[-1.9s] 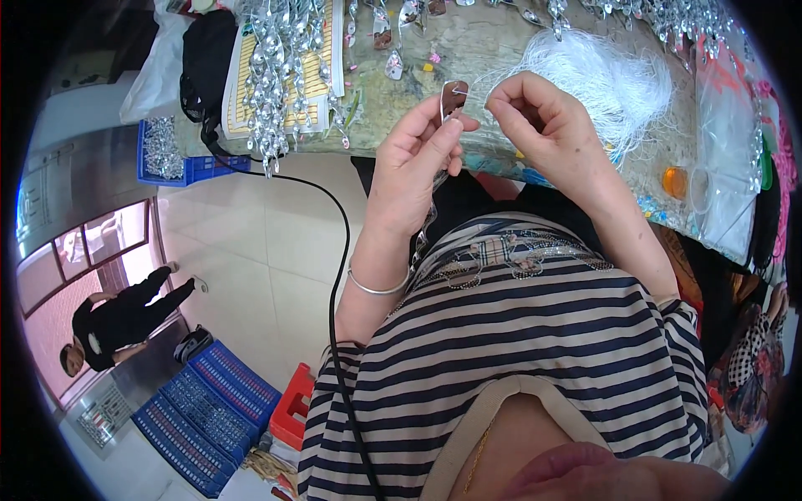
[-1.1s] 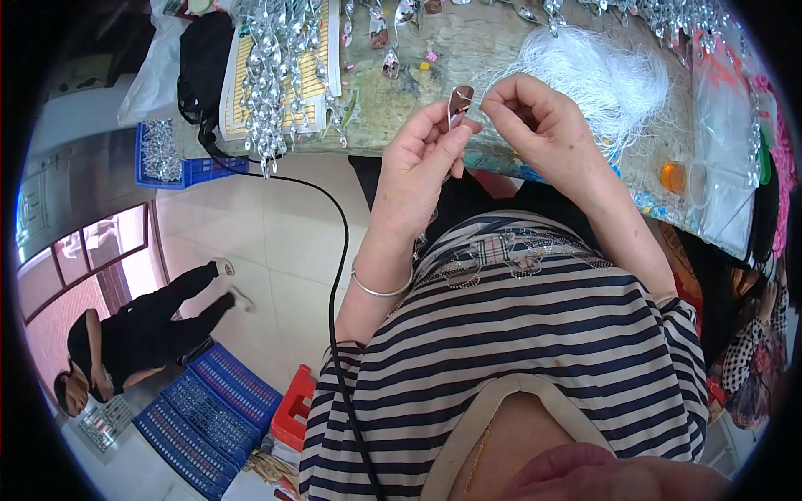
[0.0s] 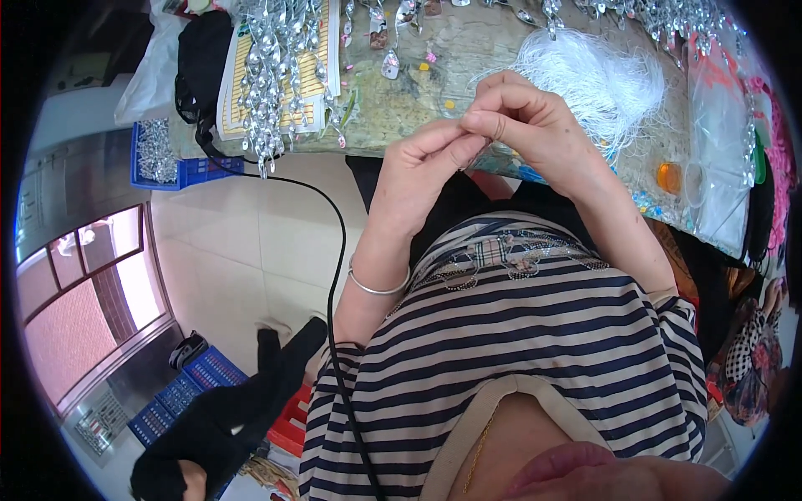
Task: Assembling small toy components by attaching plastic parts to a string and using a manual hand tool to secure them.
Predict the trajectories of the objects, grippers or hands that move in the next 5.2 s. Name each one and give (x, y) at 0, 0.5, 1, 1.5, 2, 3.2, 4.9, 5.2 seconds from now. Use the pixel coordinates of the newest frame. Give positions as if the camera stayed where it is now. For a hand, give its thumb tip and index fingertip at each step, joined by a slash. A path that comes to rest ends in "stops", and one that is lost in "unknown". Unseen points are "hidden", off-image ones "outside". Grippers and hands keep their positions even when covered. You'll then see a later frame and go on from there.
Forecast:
silver twisted spiral ornament: (471, 160) (425, 176) (373, 174) (367, 179) (375, 180) (378, 178) (389, 177) (368, 183)
thin white string: (469, 125) (480, 147) (494, 125) (491, 115) (498, 117) (506, 113) (514, 133) (519, 126)
left hand: (476, 150)/(481, 133) (425, 170)/(427, 157) (478, 134)/(483, 124) (477, 127)/(484, 120) (486, 131)/(494, 125) (489, 131)/(494, 123) (504, 145)/(507, 138) (488, 147)/(489, 132)
right hand: (474, 122)/(471, 125) (546, 128)/(547, 122) (513, 118)/(513, 116) (506, 111)/(509, 108) (511, 105)/(505, 103) (542, 99)/(515, 108) (530, 133)/(520, 127) (554, 108)/(555, 109)

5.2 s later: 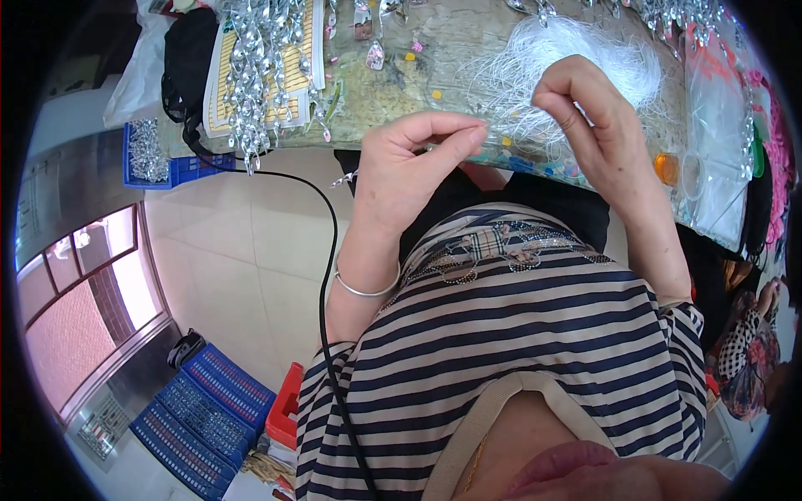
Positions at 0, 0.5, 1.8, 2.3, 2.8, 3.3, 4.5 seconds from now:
silver twisted spiral ornament: (352, 177) (367, 182) (365, 217) (363, 217) (366, 212) (370, 208) (363, 217)
thin white string: (509, 115) (506, 117) (484, 121) (475, 119) (478, 123) (478, 129) (482, 131)
left hand: (476, 138)/(477, 122) (488, 136)/(492, 125) (474, 137)/(480, 137) (466, 133)/(470, 128) (476, 144)/(476, 133) stops
right hand: (545, 97)/(547, 98) (545, 95)/(532, 109) (487, 111)/(483, 111) (504, 119)/(492, 114) (501, 129)/(495, 114) (492, 136)/(494, 122) (490, 123)/(479, 119)

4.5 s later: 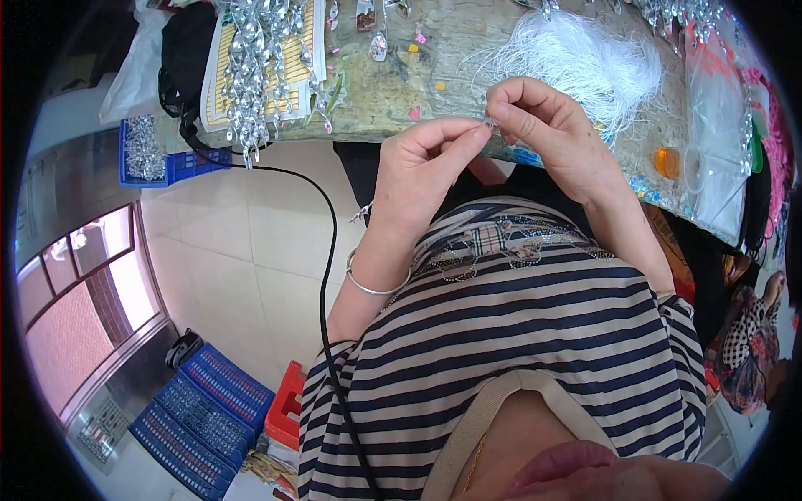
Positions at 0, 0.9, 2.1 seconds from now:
silver twisted spiral ornament: (367, 209) (368, 207) (455, 159)
thin white string: (489, 121) (484, 128) (535, 83)
left hand: (483, 139)/(486, 129) (484, 138)/(488, 131) (449, 184)/(457, 160)
right hand: (497, 113)/(485, 109) (493, 125)/(480, 121) outside/(571, 11)

